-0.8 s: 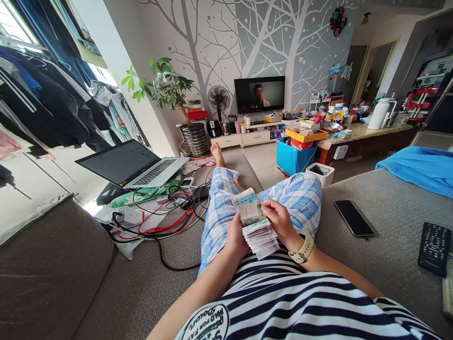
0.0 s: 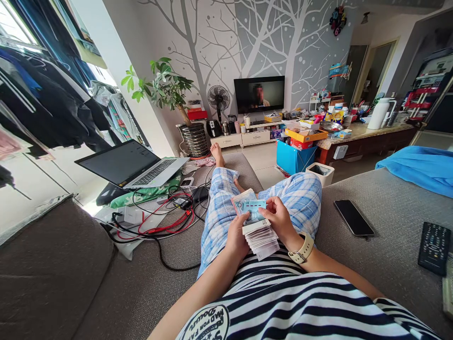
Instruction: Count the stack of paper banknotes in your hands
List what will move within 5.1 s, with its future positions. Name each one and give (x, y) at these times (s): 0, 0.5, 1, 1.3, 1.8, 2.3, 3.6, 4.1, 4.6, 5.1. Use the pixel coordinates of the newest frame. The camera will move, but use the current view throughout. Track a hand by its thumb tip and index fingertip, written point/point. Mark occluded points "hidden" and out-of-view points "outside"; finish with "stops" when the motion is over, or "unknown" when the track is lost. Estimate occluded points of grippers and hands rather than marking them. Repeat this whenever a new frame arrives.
right hand: (260, 209)/(266, 206) (263, 207)/(269, 215) (263, 205)/(270, 216) (263, 206)/(270, 216) (263, 205)/(270, 216) (264, 206)/(270, 216) (264, 206)/(266, 216) (258, 211)/(266, 210) (263, 206)/(269, 215) (263, 206)/(268, 216)

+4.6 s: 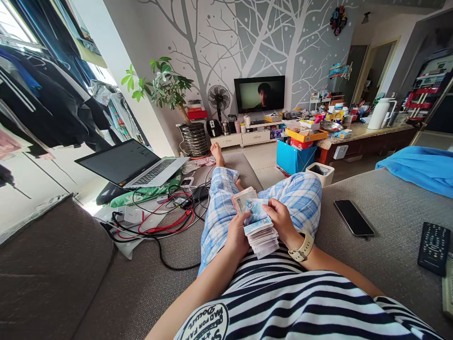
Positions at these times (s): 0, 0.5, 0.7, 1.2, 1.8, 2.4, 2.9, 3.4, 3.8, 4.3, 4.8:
right hand: (263, 206)/(269, 214) (263, 206)/(268, 215) (263, 206)/(266, 215) (263, 206)/(266, 215) (263, 206)/(266, 215) (263, 205)/(265, 213) (264, 205)/(264, 215) (260, 209)/(267, 201) (263, 205)/(267, 204) (264, 205)/(267, 212) (264, 204)/(266, 212)

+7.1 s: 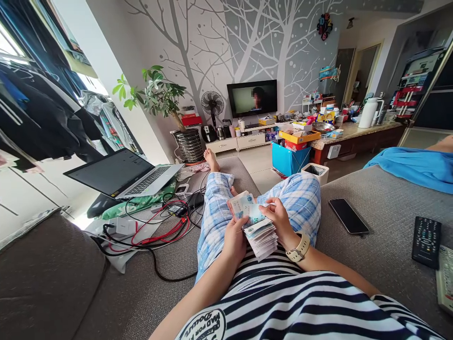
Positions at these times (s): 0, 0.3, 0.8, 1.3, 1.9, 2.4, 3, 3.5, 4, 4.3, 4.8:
right hand: (260, 206)/(266, 203) (261, 206)/(265, 214) (263, 207)/(264, 213) (262, 207)/(264, 214) (262, 207)/(263, 215) (262, 207)/(263, 215) (262, 205)/(265, 211) (263, 205)/(267, 215) stops

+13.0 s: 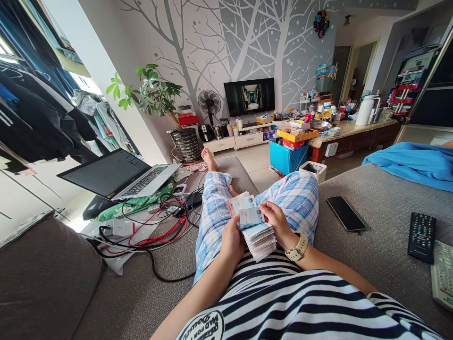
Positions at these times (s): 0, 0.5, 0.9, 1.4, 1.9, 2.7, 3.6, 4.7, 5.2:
right hand: (260, 205)/(262, 214) (257, 208)/(263, 207) (259, 206)/(265, 214) (261, 204)/(267, 215) (261, 205)/(264, 214) (261, 205)/(264, 215) (253, 218)/(258, 199) (257, 209)/(257, 213) (256, 207)/(259, 218)

